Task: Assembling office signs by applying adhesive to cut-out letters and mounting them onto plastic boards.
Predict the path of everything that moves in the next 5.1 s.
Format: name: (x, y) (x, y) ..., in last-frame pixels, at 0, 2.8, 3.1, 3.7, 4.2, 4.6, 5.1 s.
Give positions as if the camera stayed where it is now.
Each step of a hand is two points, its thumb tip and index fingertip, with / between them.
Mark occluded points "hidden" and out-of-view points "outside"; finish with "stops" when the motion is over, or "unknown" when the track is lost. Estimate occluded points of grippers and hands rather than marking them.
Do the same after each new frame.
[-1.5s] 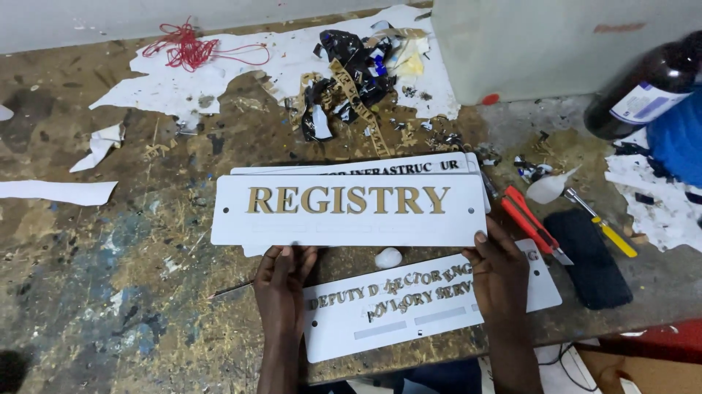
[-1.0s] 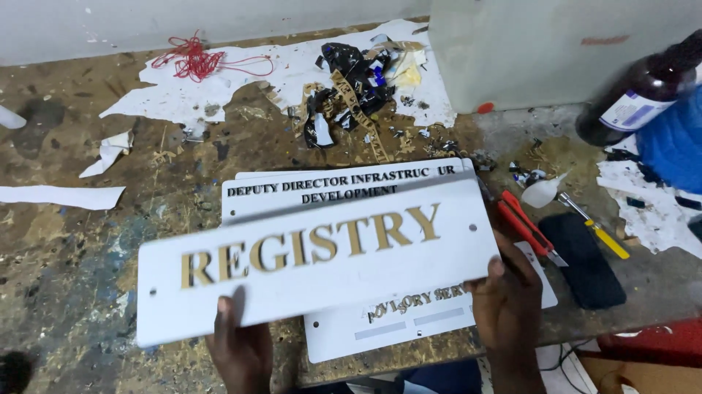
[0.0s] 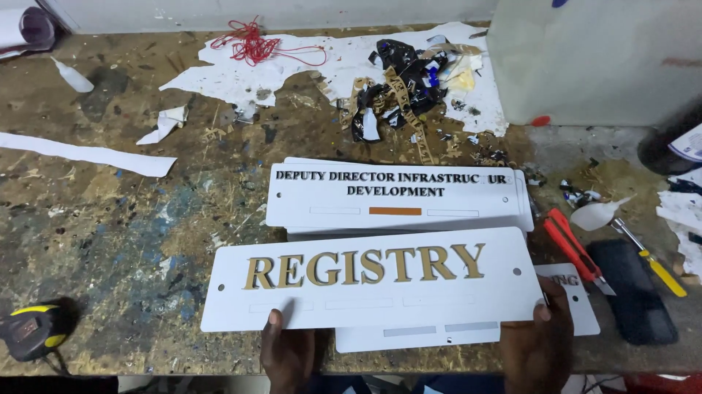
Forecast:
white REGISTRY sign with gold letters: (371, 280) hidden (297, 233) (271, 220) (274, 219) (339, 206) (387, 208)
right hand: (547, 301)/(530, 275) (501, 205)/(516, 184) (509, 240)/(492, 215) (509, 260)/(489, 239) (504, 270)/(481, 254) (494, 256)/(484, 230) (524, 224)/(527, 204)

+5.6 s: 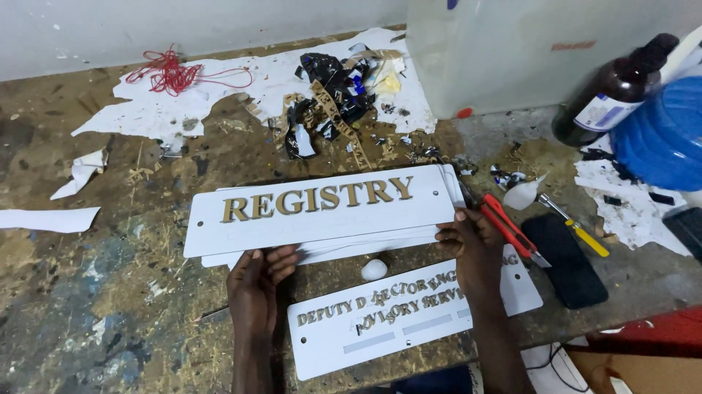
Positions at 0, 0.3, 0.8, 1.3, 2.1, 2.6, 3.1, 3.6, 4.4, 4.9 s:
small white glue bottle: (374, 269) (374, 269) (374, 269) (374, 269) (418, 284) (438, 308) (429, 306) (416, 315) stops
left hand: (259, 251)/(273, 255) (249, 258)/(269, 254) (265, 261)/(274, 250) (276, 267)/(276, 252) (357, 302)/(359, 290) (371, 300)/(374, 286) (345, 300)/(345, 286) (343, 309)/(341, 298) stops
right hand: (459, 214)/(455, 206) (458, 216)/(454, 205) (451, 237)/(455, 220) (380, 279)/(383, 254) (413, 290)/(422, 280) (436, 319)/(442, 292) (422, 315)/(435, 300) (409, 321)/(418, 308) stops

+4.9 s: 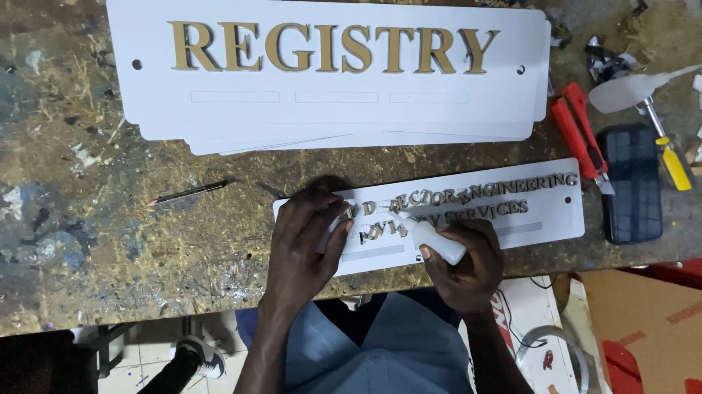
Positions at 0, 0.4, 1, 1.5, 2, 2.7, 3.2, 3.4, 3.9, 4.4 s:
small white glue bottle: (438, 242) (441, 244) (480, 236) stops
small gold cut-out letter I: (351, 212) (355, 211) (383, 205) stops
left hand: (348, 221)/(345, 207) (354, 222)/(352, 206) (384, 216)/(379, 203) stops
right hand: (428, 245)/(441, 233) (429, 246)/(442, 234) (472, 244)/(488, 234) (473, 247)/(490, 237) stops

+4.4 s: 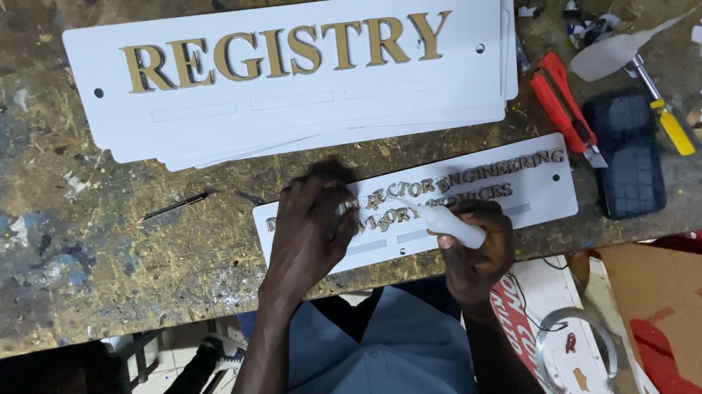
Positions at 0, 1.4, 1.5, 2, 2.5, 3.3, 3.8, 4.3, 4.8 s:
small white glue bottle: (454, 225) (453, 225) (455, 225) (454, 226) (454, 226) (451, 222) (454, 221) (454, 222) (434, 227)
small gold cut-out letter R: (372, 200) (372, 200) (372, 200) (372, 200) (372, 200) (369, 200) (371, 197) (376, 196) (297, 211)
left hand: (354, 215)/(352, 202) (354, 217)/(352, 205) (353, 217)/(351, 205) (354, 218)/(352, 204) (327, 217)/(337, 192) (365, 212)/(366, 199) (365, 210)/(363, 195) (379, 201)/(377, 187) (294, 219)/(286, 205)
right hand: (445, 237)/(464, 228) (447, 237)/(465, 228) (448, 237)/(466, 228) (446, 236)/(464, 229) (446, 235)/(465, 227) (442, 233)/(469, 221) (444, 233)/(469, 220) (445, 233)/(470, 222) (424, 237)/(440, 219)

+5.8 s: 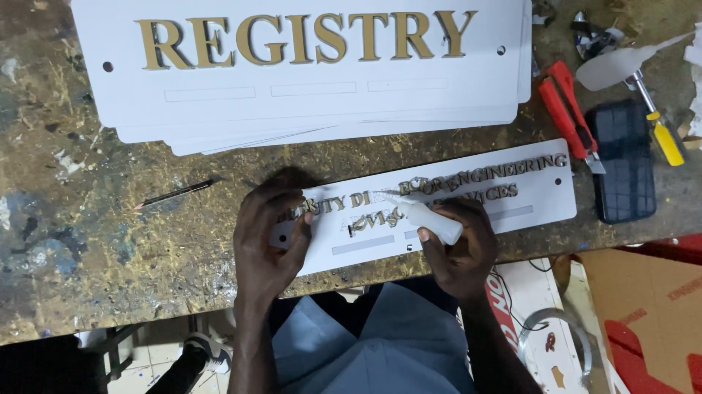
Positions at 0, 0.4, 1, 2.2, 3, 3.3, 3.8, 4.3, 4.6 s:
small white glue bottle: (432, 221) (430, 222) (432, 223) (437, 223) (474, 224) stops
small gold cut-out letter R: (308, 209) (310, 212) (311, 211) (313, 210) (371, 196) (378, 193) stops
left hand: (307, 214)/(303, 202) (310, 216)/(306, 204) (310, 216)/(308, 204) (312, 216)/(309, 205) (367, 205)/(363, 193) (374, 202)/(371, 189) stops
right hand: (426, 229)/(438, 213) (425, 230)/(437, 212) (425, 230)/(438, 212) (430, 230)/(444, 213) (464, 231)/(478, 213) stops

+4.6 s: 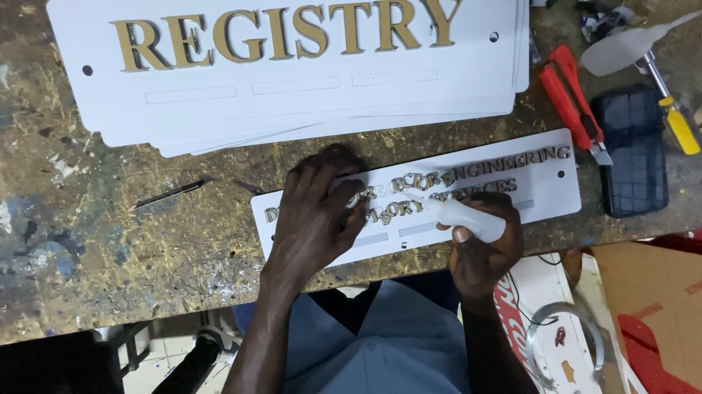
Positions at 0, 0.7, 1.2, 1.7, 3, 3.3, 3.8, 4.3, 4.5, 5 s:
small white glue bottle: (472, 220) (469, 217) (469, 218) (468, 217) (467, 218) (467, 218) (467, 218) (468, 218) (466, 218) (456, 219)
left hand: (364, 203)/(363, 190) (364, 203)/(364, 191) (365, 202)/(364, 189) (367, 203)/(363, 192) (363, 205)/(363, 193) (365, 204)/(363, 192) (364, 207)/(362, 190) (315, 210)/(314, 193) (300, 209)/(297, 188) (273, 216)/(265, 195)

